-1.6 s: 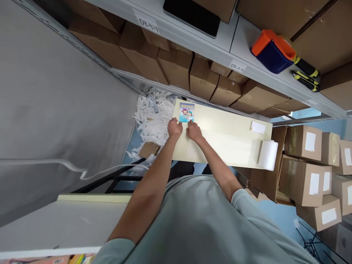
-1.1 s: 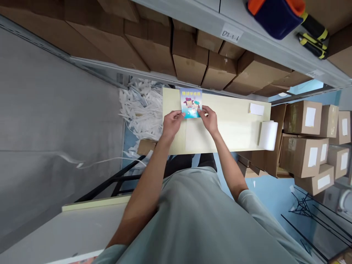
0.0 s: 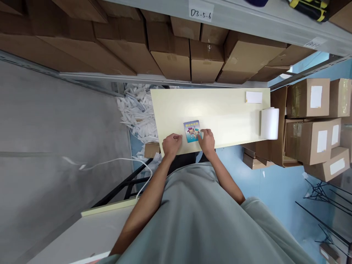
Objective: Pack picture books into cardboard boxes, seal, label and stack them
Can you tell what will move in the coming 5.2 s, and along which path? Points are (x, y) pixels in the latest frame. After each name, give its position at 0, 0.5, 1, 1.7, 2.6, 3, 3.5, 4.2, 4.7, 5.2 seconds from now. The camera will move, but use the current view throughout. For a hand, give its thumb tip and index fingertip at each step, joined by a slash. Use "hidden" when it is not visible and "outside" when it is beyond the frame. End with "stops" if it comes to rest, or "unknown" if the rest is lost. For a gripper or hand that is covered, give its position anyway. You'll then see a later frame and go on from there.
small colorful picture book: (192, 131) (192, 132) (196, 131) (209, 126) (206, 132) (205, 132) (205, 132) (206, 132) (203, 130) (203, 130)
translucent white foam wrap sheet: (201, 126) (201, 126) (192, 131) (207, 125) (205, 130) (204, 131) (205, 130) (206, 131) (203, 130) (203, 130)
yellow and black utility knife: (309, 7) (309, 7) (309, 7) (309, 7) (309, 7) (309, 7) (309, 7) (309, 7) (311, 3) (285, 21)
left hand: (181, 136)/(181, 138) (184, 136)/(184, 137) (192, 137)/(190, 138) (216, 133)/(215, 134) (214, 127)/(215, 130) (212, 128)/(212, 130) (210, 124)/(211, 119) (214, 118)/(214, 115) (284, 14)/(285, 13) (247, 75)/(246, 75)
right hand: (199, 135)/(200, 131) (195, 139)/(196, 132) (195, 138)/(196, 132) (216, 134)/(212, 134) (210, 136)/(214, 134) (209, 136)/(213, 134) (213, 137)/(212, 135) (218, 133)/(218, 131) (312, 6)/outside (291, 32)/(286, 24)

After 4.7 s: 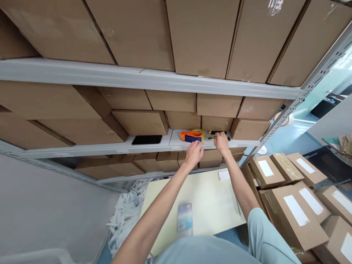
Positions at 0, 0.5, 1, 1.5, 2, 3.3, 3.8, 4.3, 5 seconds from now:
small colorful picture book: (185, 218) (185, 218) (191, 222) (191, 220) (191, 220) hidden (189, 218) stops
translucent white foam wrap sheet: (185, 218) (185, 218) (191, 222) (191, 220) (191, 220) hidden (189, 218) stops
yellow and black utility knife: (219, 138) (215, 142) (214, 207) (201, 205) (199, 202) (207, 240) (217, 227) (224, 151) (222, 141)
left hand: (202, 148)/(205, 146) (205, 166)/(207, 165) (196, 206)/(196, 206) (195, 200)/(195, 203) (196, 198)/(195, 202) unknown
right hand: (216, 140)/(214, 136) (219, 145)/(217, 143) (213, 208)/(214, 202) (199, 208)/(201, 204) (200, 207)/(200, 203) (209, 251)/(206, 240) (218, 234)/(219, 226) (224, 154)/(224, 147) (224, 144)/(219, 138)

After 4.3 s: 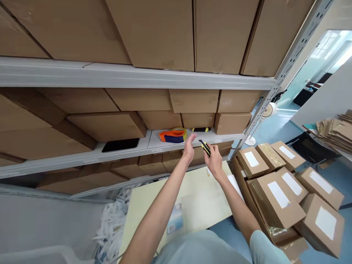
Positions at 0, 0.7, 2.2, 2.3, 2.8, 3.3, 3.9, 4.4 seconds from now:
small colorful picture book: (175, 219) (175, 219) (159, 219) (149, 222) (129, 224) (142, 215) (148, 213) (145, 222)
translucent white foam wrap sheet: (175, 219) (175, 219) (159, 219) (149, 222) (129, 224) (141, 212) (148, 213) (144, 226)
yellow and black utility knife: (206, 148) (205, 137) (209, 134) stops
right hand: (206, 151)/(206, 144) (207, 141)/(203, 135) (167, 218)/(174, 212) (157, 225)/(163, 220) (134, 225)/(141, 224) (130, 233)/(127, 233) (151, 209)/(155, 205) (145, 204)/(150, 195)

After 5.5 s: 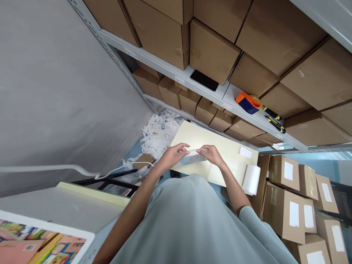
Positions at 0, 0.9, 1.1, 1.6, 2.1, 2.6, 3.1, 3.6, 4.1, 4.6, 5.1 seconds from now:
small colorful picture book: (192, 155) (195, 159) (193, 159) (191, 151) (189, 139) (185, 136) (189, 135) stops
translucent white foam wrap sheet: (192, 155) (195, 159) (193, 159) (191, 151) (189, 139) (185, 136) (189, 135) stops
left hand: (190, 152)/(190, 149) (194, 156)/(195, 156) (192, 156)/(191, 156) (185, 146)/(184, 148) (180, 139)/(182, 138) (165, 153)/(168, 146) (152, 184)/(155, 176) outside outside outside outside
right hand: (195, 150)/(198, 154) (199, 158)/(199, 157) (199, 156)/(199, 155) (191, 143)/(195, 141) (186, 129)/(187, 128) (181, 137)/(184, 130) (155, 179)/(154, 170) outside outside unknown

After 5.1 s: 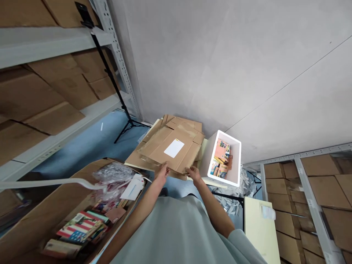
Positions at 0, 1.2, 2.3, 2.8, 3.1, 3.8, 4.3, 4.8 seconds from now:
cardboard box with white label: (175, 146) (254, 198) (281, 255) outside outside outside outside outside
left hand: (170, 159)/(165, 164) (257, 193)/(256, 192) (286, 238)/(285, 233) (294, 237)/(289, 236) (307, 247)/(300, 240) (310, 252)/(302, 245) (308, 253)/(302, 244) (305, 256)/(304, 251)
right hand: (185, 164)/(189, 170) outside outside outside outside outside outside outside

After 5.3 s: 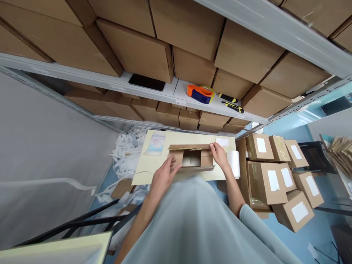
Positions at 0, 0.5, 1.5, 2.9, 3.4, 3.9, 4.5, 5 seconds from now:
cardboard box with white label: (191, 158) (191, 157) (191, 156) (143, 165) stops
orange and blue tape dispenser: (200, 93) (200, 93) (200, 93) (196, 93) (194, 122) (183, 153) (174, 175) (180, 177)
left hand: (181, 164)/(176, 156) (180, 154)/(175, 146) (180, 153)/(175, 146) (190, 107)/(193, 104) (187, 138)/(187, 137) (172, 169)/(172, 164) (151, 177)/(158, 169) (161, 169)/(167, 170)
right hand: (210, 145)/(208, 146) (208, 153)/(208, 154) (206, 153)/(207, 154) (198, 99)/(199, 93) (191, 131)/(192, 129) (179, 168)/(183, 159) (176, 194)/(181, 180) (185, 191)/(193, 179)

